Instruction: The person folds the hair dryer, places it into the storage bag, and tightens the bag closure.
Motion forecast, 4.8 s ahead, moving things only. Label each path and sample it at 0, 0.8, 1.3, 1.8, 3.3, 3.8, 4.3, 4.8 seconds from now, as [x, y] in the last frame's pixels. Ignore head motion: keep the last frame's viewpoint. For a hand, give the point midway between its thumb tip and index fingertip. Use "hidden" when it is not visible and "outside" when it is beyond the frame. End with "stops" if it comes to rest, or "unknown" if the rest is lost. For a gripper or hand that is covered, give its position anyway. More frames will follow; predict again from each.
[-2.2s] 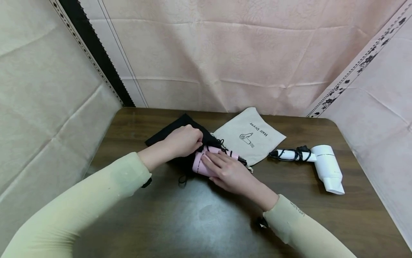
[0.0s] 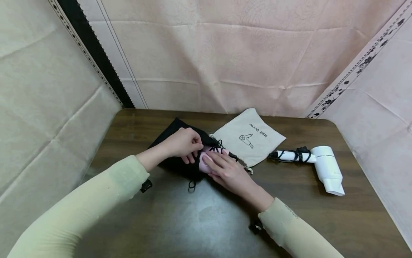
left hand: [200, 149] [198, 149] [198, 148] [200, 149] [199, 155] [197, 163] [197, 165] [199, 167]
right hand: [205, 166] [206, 172] [216, 171] [214, 167] [218, 153] [219, 158] [220, 151] [217, 151]

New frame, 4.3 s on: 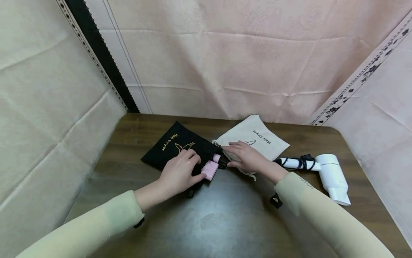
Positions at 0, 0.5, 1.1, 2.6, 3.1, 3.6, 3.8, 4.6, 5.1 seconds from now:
pink hair dryer: [209, 168] [208, 169] [204, 167] [189, 173] [189, 173] hidden hidden hidden [188, 161]
black drawstring bag: [180, 150] [179, 150] [180, 148] [186, 147] [186, 147] [185, 147] [184, 147] [184, 146] [184, 142]
left hand: [201, 170] [202, 172] [199, 170] [179, 170] [178, 171] [177, 170] [176, 170] [167, 177] [163, 165]
right hand: [223, 157] [220, 156] [218, 162] [203, 170] [202, 170] [204, 169] [206, 167] [214, 165] [214, 159]

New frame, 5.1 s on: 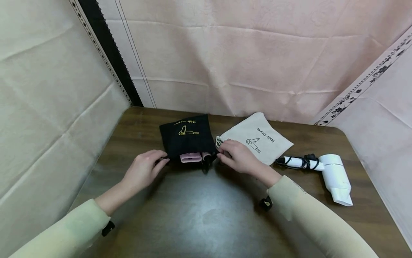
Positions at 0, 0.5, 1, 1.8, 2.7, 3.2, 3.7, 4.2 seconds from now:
pink hair dryer: [192, 157] [191, 135] [192, 130] [190, 126] hidden hidden hidden hidden
black drawstring bag: [189, 138] [190, 135] [192, 135] [190, 137] [196, 153] stops
left hand: [167, 159] [161, 136] [160, 131] [158, 130] [163, 168] [158, 172] [141, 179] [131, 177]
right hand: [218, 155] [223, 134] [226, 132] [226, 124] [234, 162] [244, 162] [261, 163] [270, 165]

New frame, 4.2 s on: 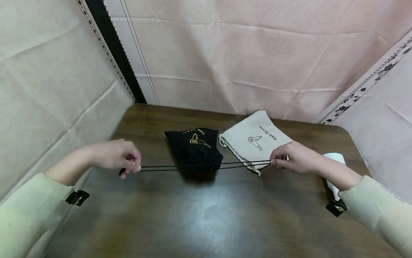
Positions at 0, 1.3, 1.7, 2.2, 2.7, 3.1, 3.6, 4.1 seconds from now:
black drawstring bag: [196, 149] [189, 142] stops
white hair dryer: [333, 169] [333, 169] [333, 169] [333, 169] [333, 169] [335, 173] [335, 173] [330, 185]
left hand: [134, 172] [143, 132] [151, 136] [177, 133] [199, 136] [210, 144] [210, 151] [209, 153]
right hand: [271, 163] [238, 154] [226, 153] [255, 154] [286, 156] [293, 160] [293, 160] [298, 158]

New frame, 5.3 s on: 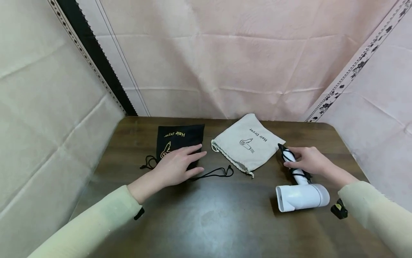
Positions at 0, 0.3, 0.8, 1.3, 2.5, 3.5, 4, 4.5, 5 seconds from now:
white hair dryer: [301, 190] [299, 191] [291, 192] [290, 195] [291, 196] [288, 197] [271, 196] [253, 193] [247, 191]
left hand: [203, 161] [203, 162] [207, 162] [232, 169] [290, 204] [283, 200] [261, 200] [243, 197] [235, 191]
right hand: [284, 155] [284, 159] [284, 158] [289, 160] [291, 153] [288, 154] [283, 157] [277, 160] [274, 166]

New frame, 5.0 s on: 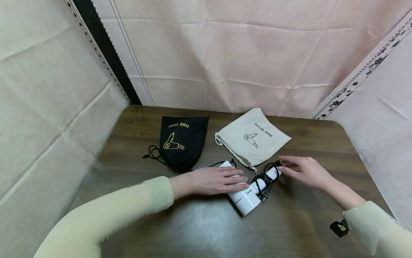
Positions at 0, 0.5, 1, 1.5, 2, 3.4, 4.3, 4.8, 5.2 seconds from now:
white hair dryer: [249, 188] [246, 187] [246, 187] [248, 189] [249, 181] [247, 172] [247, 171] [249, 173] [253, 177]
left hand: [236, 186] [238, 183] [239, 184] [239, 192] [240, 185] [240, 175] [239, 175] [242, 178] [248, 182]
right hand: [278, 163] [278, 163] [279, 165] [278, 166] [280, 159] [267, 135] [256, 137] [250, 139] [252, 145]

